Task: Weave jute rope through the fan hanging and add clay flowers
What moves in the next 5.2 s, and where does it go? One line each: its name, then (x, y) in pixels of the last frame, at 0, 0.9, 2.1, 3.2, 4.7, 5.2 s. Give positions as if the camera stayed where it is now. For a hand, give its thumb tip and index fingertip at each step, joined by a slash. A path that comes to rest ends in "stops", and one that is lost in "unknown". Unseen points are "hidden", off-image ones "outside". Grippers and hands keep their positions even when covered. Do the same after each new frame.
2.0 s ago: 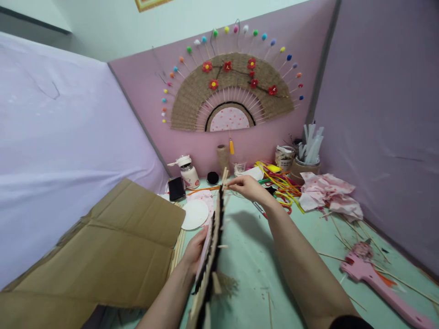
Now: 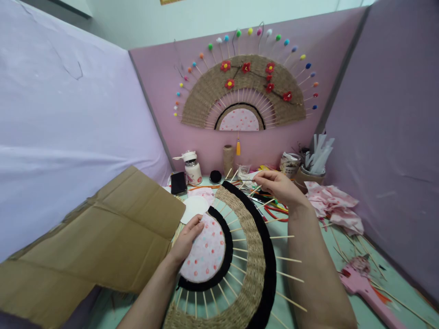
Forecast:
woven jute fan with black trim: (230, 254) (224, 245) (221, 240) (223, 242) (221, 239) (219, 237)
black yarn bundle: hidden (261, 202) (265, 206) (263, 210) stops
left hand: (205, 223)/(207, 222) (196, 215)/(198, 215) (193, 213)/(196, 213) (198, 217)/(197, 221) (199, 219)/(203, 217) (196, 219)/(203, 217)
right hand: (255, 178)/(255, 183) (246, 183)/(244, 186) (249, 180)/(245, 179) (242, 188)/(241, 191) (249, 180)/(249, 183) (246, 185)/(243, 185)

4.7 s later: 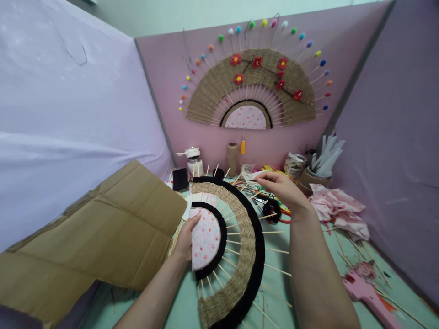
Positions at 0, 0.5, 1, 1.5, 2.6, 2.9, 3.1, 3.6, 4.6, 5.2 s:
woven jute fan with black trim: (224, 238) (221, 235) (221, 234) (220, 233) (218, 232) (217, 230) (217, 231) (216, 230) (216, 229) (222, 230)
black yarn bundle: (272, 211) (271, 213) (269, 215) (271, 214) (274, 217) (270, 218) (270, 218) (278, 231) (271, 231) (274, 225)
right hand: (256, 180)/(255, 183) (252, 184)/(248, 184) (251, 192)/(244, 191) (253, 192)/(250, 192) (253, 195)/(252, 196) (244, 203)/(244, 204) (249, 200)/(246, 199) (257, 197)/(254, 198) (261, 207)/(260, 207) (256, 227)/(247, 224)

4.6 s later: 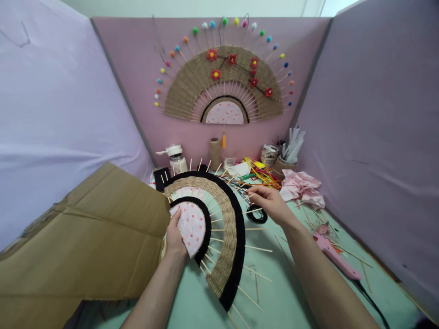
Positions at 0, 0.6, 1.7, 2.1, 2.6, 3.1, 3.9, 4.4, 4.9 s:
woven jute fan with black trim: (207, 222) (213, 222) (224, 227) (218, 222) (215, 220) (214, 219) (213, 219) (214, 217) (214, 214)
black yarn bundle: (257, 214) (259, 208) hidden hidden (265, 225) (270, 230) (267, 232) (272, 238) (278, 238)
left hand: (184, 212)/(189, 206) (191, 214)/(196, 210) (203, 229)/(205, 226) (200, 227)/(203, 223) (197, 227)/(202, 222) (198, 228)/(202, 221) (196, 227)/(200, 220) stops
right hand: (248, 194)/(246, 195) (244, 213)/(236, 212) (255, 215)/(254, 219) (258, 210)/(252, 205) (268, 204)/(264, 202) (272, 204)/(269, 207) (257, 228)/(249, 225) (264, 234)/(258, 233) (281, 225)/(270, 214)

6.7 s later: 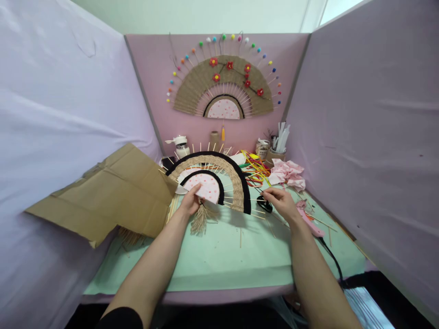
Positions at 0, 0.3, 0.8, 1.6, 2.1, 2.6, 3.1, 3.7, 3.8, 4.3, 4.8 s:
woven jute fan with black trim: (212, 176) (210, 163) (212, 158) (213, 162) (212, 162) (211, 161) (210, 161) (212, 162) stops
black yarn bundle: (265, 204) (268, 197) (265, 194) (260, 191) (261, 191) (260, 191) (256, 190) (260, 188) (261, 187) (259, 192) (260, 193)
left hand: (201, 184)/(203, 182) (203, 171)/(204, 170) (207, 168)/(207, 167) (205, 173)/(208, 169) stops
right hand: (262, 193)/(261, 196) (268, 178)/(265, 177) (269, 173)/(267, 174) (254, 183)/(250, 184) (260, 181)/(256, 181) (262, 182)/(257, 181) (254, 184)/(250, 185) (261, 180)/(263, 184) stops

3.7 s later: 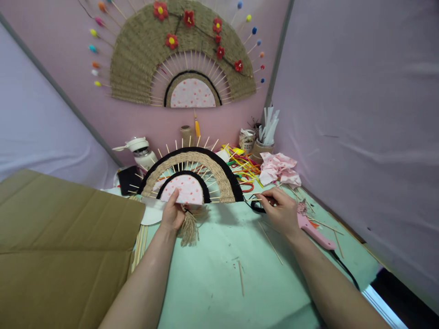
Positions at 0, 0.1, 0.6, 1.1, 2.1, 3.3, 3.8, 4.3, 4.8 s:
woven jute fan with black trim: (188, 174) (188, 174) (187, 174) (191, 175) (195, 176) (197, 184) (198, 189) (205, 195) (203, 197)
black yarn bundle: (259, 206) (259, 205) (259, 215) (260, 215) (253, 220) (259, 215) (263, 215) (258, 217) (263, 214)
left hand: (178, 189)/(182, 186) (179, 189)/(181, 186) (179, 189)/(180, 185) (179, 190)/(181, 187) (181, 190)/(183, 186) (182, 193)/(184, 187) (183, 196)/(185, 192) (186, 199)/(190, 193) (185, 200)/(190, 195)
right hand: (258, 195)/(261, 200) (258, 195)/(262, 200) (258, 199)/(260, 201) (258, 197)/(259, 201) (248, 212)/(239, 211) (255, 202)/(257, 206) (262, 197)/(262, 201) (251, 204)/(252, 209) (262, 195)/(264, 199)

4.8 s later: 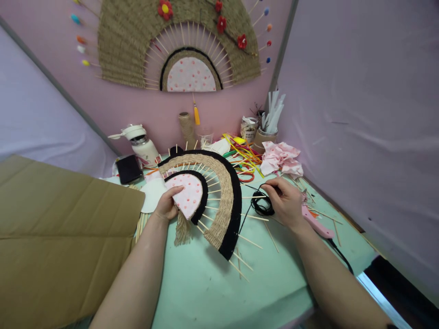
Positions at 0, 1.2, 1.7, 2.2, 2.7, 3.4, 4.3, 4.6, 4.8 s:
woven jute fan with black trim: (202, 186) (204, 189) (193, 188) (196, 193) (197, 193) (199, 196) (202, 203) stops
black yarn bundle: (263, 203) (260, 206) (257, 206) (253, 201) (252, 201) (247, 200) (245, 197) stops
left hand: (184, 189)/(188, 184) (182, 188)/(186, 184) (174, 184)/(177, 177) (178, 184)/(185, 179) (179, 185)/(187, 180) (181, 185)/(189, 181) (184, 189)/(195, 186) stops
right hand: (262, 184)/(264, 188) (249, 191)/(250, 196) (232, 177)/(236, 185) (245, 171)/(254, 175) (242, 167)/(249, 171) (234, 166)/(237, 170) (244, 154)/(245, 157) (244, 152)/(242, 155) (232, 158)/(232, 162)

